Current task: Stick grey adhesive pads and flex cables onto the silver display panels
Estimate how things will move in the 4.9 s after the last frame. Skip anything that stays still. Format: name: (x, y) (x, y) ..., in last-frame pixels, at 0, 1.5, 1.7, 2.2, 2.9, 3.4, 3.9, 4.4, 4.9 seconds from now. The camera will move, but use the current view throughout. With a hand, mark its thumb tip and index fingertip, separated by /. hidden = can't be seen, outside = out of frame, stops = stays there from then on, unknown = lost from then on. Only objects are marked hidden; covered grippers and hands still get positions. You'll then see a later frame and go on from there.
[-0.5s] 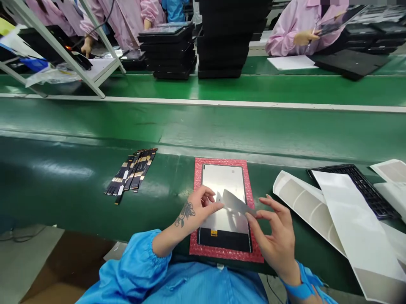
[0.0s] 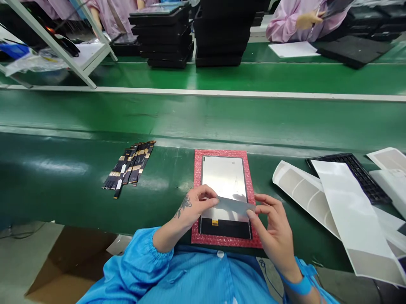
grey adhesive pad: (233, 207) (236, 224) stops
left hand: (222, 202)/(216, 200) (221, 224)/(222, 213) (221, 224)/(223, 213) (221, 223)/(223, 212) (220, 223)/(224, 212) stops
right hand: (250, 211)/(251, 214) (249, 228)/(252, 234) stops

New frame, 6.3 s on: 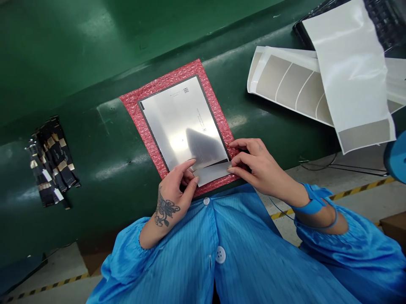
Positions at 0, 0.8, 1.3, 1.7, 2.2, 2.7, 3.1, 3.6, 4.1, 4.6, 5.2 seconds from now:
left hand: (195, 178)/(196, 162) (196, 178)/(196, 159) (193, 178)/(196, 161) (194, 178)/(197, 161) (194, 179)/(200, 163) (194, 178)/(200, 163) (195, 178)/(201, 162) (193, 180)/(195, 164) (196, 189)/(204, 182) (194, 190)/(199, 183) (194, 190)/(198, 184)
right hand: (230, 165)/(234, 169) (230, 165)/(234, 169) (230, 166)/(233, 169) (230, 166)/(233, 169) (230, 166)/(233, 169) (230, 166)/(233, 169) (230, 166)/(233, 169) (237, 170)/(233, 170) (227, 199)/(209, 199) (217, 204)/(203, 199) (219, 203)/(207, 199)

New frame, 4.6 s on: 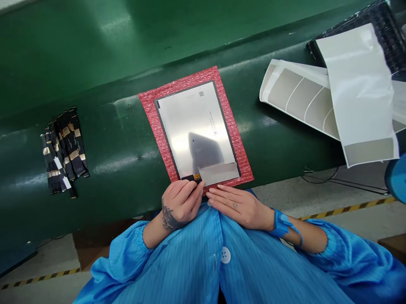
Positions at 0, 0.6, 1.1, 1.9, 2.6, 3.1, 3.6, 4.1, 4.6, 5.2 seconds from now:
black flex cable: (62, 171) (62, 171) (62, 171) (62, 171) (62, 171) (53, 177) (148, 188) (184, 156) (208, 133) (197, 138)
left hand: (201, 190)/(207, 184) (201, 190)/(205, 184) (205, 194)/(211, 188) (210, 197)/(189, 164) (75, 176)/(73, 168) (61, 180)/(60, 186) (153, 192)/(166, 201) (179, 200)/(183, 206) (189, 181)/(190, 169) (189, 183)/(196, 177)
right hand: (222, 205)/(209, 199) (225, 205)/(212, 200) (239, 197)/(238, 185) (238, 180)/(253, 154) (198, 187)/(188, 168) (216, 182)/(217, 161) (151, 217)/(162, 222) (172, 182)/(190, 192) (197, 153)/(205, 161) (193, 159)/(197, 166)

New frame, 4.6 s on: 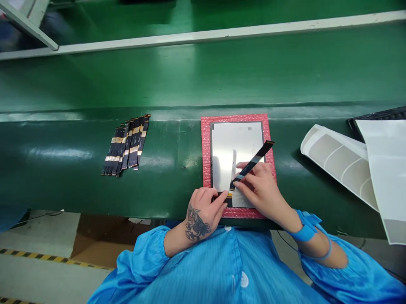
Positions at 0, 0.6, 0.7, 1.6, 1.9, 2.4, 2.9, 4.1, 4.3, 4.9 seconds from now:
silver display panel on red bubble wrap: (239, 164) (239, 164) (239, 164) (239, 164) (239, 164) (239, 164) (219, 158) (174, 79) stops
grey adhesive pad: (242, 200) (242, 200) (242, 200) (242, 200) (242, 200) (242, 200) (211, 187) (153, 85) stops
black flex cable: (251, 165) (240, 167) (240, 167) (238, 167) (237, 167) (234, 167) (212, 157) (174, 74) stops
white glossy backing sheet: (388, 173) (388, 173) (388, 173) (388, 173) (388, 173) (388, 173) (388, 173) (401, 171) (403, 170) (236, 140)
grey adhesive pad: (396, 232) hidden hidden hidden hidden hidden hidden hidden outside (250, 198)
left hand: (224, 202)/(226, 191) (224, 204)/(229, 200) (224, 203)/(229, 200) (225, 206)/(230, 200) (223, 207)/(229, 197) (210, 201)/(206, 176) (210, 146)/(205, 146) (232, 222)/(253, 211) (226, 221)/(250, 210) (248, 186)/(247, 168)
right hand: (236, 179)/(241, 188) (232, 184)/(234, 190) (232, 184)/(233, 190) (231, 184)/(231, 191) (231, 184)/(232, 186) (262, 176)/(272, 153) (254, 194)/(252, 177) unknown

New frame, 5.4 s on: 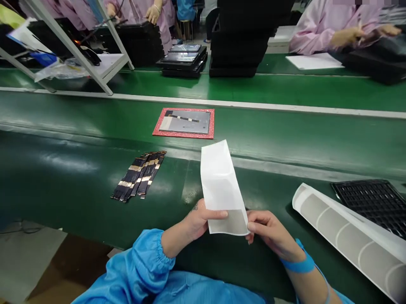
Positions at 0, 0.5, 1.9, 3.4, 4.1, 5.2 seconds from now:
white glossy backing sheet: (222, 187) (227, 194) (235, 193) (213, 176) (214, 186) (214, 192)
grey adhesive pad: (228, 222) (226, 229) (233, 240) (221, 214) (219, 221) (233, 218)
left hand: (229, 215)/(231, 201) (236, 224)/(236, 214) (236, 232)/(236, 222) (224, 205)/(220, 200) (214, 196)/(219, 197) (193, 187)/(225, 194)
right hand: (244, 225)/(246, 235) (238, 235)/(240, 249) (231, 236)/(230, 243) (235, 210)/(233, 224) (233, 214)/(237, 225) (237, 215)/(240, 227)

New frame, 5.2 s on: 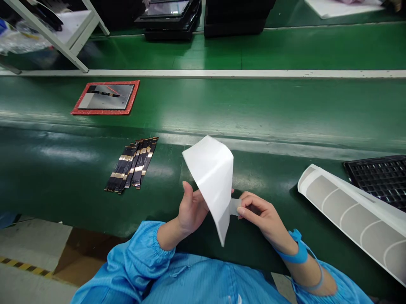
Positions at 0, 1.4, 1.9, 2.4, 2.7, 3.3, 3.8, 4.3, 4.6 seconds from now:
white glossy backing sheet: (213, 182) hidden (18, 286) hidden hidden hidden hidden hidden hidden
grey adhesive pad: (233, 207) (253, 191) (250, 191) (254, 178) (257, 170) (250, 174) (248, 174) (240, 181) (236, 181)
right hand: (238, 206)/(241, 215) (261, 196)/(266, 202) (255, 197)/(264, 198) unknown

